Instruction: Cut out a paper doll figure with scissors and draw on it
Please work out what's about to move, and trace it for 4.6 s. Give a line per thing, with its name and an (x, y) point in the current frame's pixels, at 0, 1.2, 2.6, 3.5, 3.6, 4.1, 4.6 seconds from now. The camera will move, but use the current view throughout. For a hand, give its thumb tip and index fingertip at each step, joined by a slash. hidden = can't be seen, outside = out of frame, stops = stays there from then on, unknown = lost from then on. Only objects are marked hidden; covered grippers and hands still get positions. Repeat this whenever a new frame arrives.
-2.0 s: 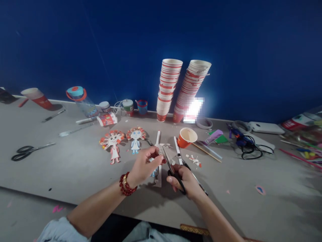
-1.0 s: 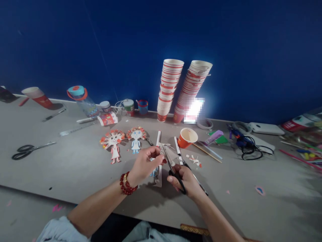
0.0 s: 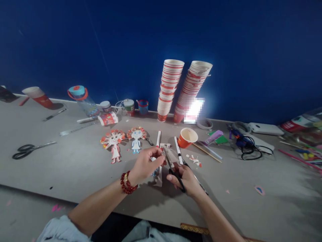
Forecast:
right hand: (165, 176)/(173, 176) (165, 177)/(172, 176) (165, 173)/(168, 181) (162, 174)/(170, 180) (162, 173)/(170, 179) stops

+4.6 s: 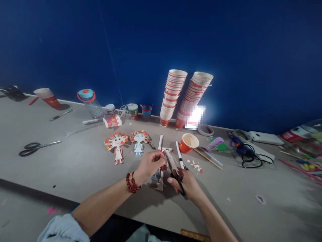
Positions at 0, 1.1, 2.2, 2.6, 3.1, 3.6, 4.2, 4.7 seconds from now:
right hand: (165, 180)/(172, 181) (165, 180)/(173, 179) (164, 181)/(172, 179) (164, 181)/(169, 178) (165, 181)/(167, 176) (164, 180)/(170, 179) (165, 179)/(168, 175) (166, 179)/(171, 182)

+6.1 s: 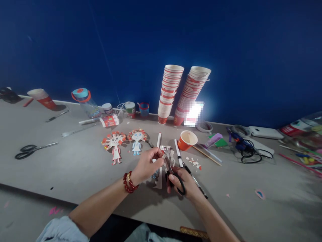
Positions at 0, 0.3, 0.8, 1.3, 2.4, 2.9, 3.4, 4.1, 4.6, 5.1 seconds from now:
black-handled scissors: (171, 170) (171, 170) (171, 170) (172, 170) (168, 171) (180, 173) (175, 161) (180, 164) (181, 166) (191, 165)
white paper doll cutout: (170, 158) (170, 157) (170, 158) (170, 157) (164, 150) (159, 144) (165, 150) (169, 156) (169, 157) (171, 158)
left hand: (162, 160)/(162, 161) (163, 161)/(162, 161) (165, 160)/(162, 161) (166, 161)/(162, 161) (159, 150)/(158, 153) (154, 146)/(152, 146) (161, 154)/(159, 155) (162, 155)/(162, 158) (164, 157)/(163, 161) (164, 153)/(161, 159)
right hand: (169, 175)/(166, 179) (167, 175)/(167, 178) (168, 175)/(169, 179) (169, 175)/(170, 181) (163, 182)/(168, 182) (167, 183)/(171, 176) (163, 160)/(170, 161) (177, 170)/(179, 166) (179, 172)/(181, 167) (177, 166)/(184, 165)

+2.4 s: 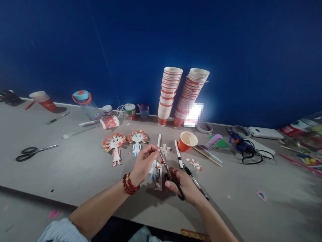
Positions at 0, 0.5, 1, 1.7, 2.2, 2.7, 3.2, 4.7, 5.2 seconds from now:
black-handled scissors: (169, 173) (181, 174) (175, 163) (180, 165) (181, 167) (191, 166) (188, 183) (181, 176) (180, 176)
white paper doll cutout: (164, 151) (159, 146) (165, 152) (169, 157) (169, 158) (171, 159) (165, 147) (171, 159) (171, 159)
left hand: (159, 152)/(158, 154) (154, 147)/(152, 147) (160, 155)/(159, 157) (162, 156)/(162, 159) (164, 159)/(163, 163) (164, 155)/(161, 161) (158, 151)/(156, 154) (165, 158)/(162, 161) (165, 160)/(161, 162)
right hand: (163, 183)/(168, 183) (167, 185)/(171, 178) (163, 162)/(170, 162) (177, 172)/(179, 167) (179, 173)/(181, 169) (177, 168)/(184, 166) (177, 189)/(192, 191) (179, 189)/(179, 185) (179, 190)/(179, 184)

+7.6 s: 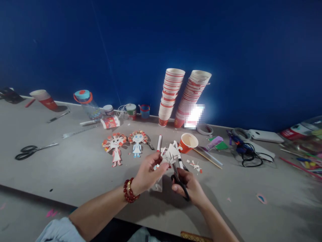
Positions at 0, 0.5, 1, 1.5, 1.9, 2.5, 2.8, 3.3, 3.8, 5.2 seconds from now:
black-handled scissors: (177, 175) (176, 177) (177, 174) (182, 170) (183, 170) (182, 170) (181, 170) (182, 169) (181, 170) (179, 168)
white paper doll cutout: (173, 153) (172, 153) (172, 153) (172, 151) (171, 151) (170, 150) (169, 150) stops
left hand: (169, 163)/(169, 164) (168, 163)/(167, 166) (167, 161)/(165, 168) (166, 161)/(161, 169) (166, 161)/(163, 167) (166, 160)/(165, 166) (165, 160)/(165, 167) (165, 160)/(162, 166) stops
right hand: (172, 188)/(178, 184) (170, 188)/(177, 185) (172, 178)/(179, 178) (180, 173)/(189, 174) (182, 172)/(192, 174) (181, 172)/(192, 174) (180, 173)/(191, 174) (182, 170)/(192, 175) (179, 172)/(189, 175) (174, 172)/(187, 172)

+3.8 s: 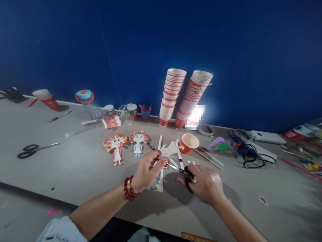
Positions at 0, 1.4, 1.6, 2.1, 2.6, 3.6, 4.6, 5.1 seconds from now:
black-handled scissors: (182, 171) (180, 169) (180, 169) (180, 169) (202, 166) (193, 168) (194, 169) (191, 172)
white paper doll cutout: (170, 149) (168, 149) (168, 149) (168, 149) (171, 151) (176, 167) stops
left hand: (166, 159)/(161, 166) (166, 159)/(163, 165) (166, 159)/(162, 166) (166, 159)/(162, 164) (167, 160)/(165, 165) (171, 164)/(170, 168) (168, 158)/(171, 168) (169, 162)/(170, 167)
right hand: (180, 173)/(190, 176) (174, 172)/(188, 172) (175, 171)/(188, 172) (178, 169)/(189, 172) (190, 167)/(192, 163) (178, 173)/(184, 166) (180, 170)/(186, 166) (176, 173)/(183, 169)

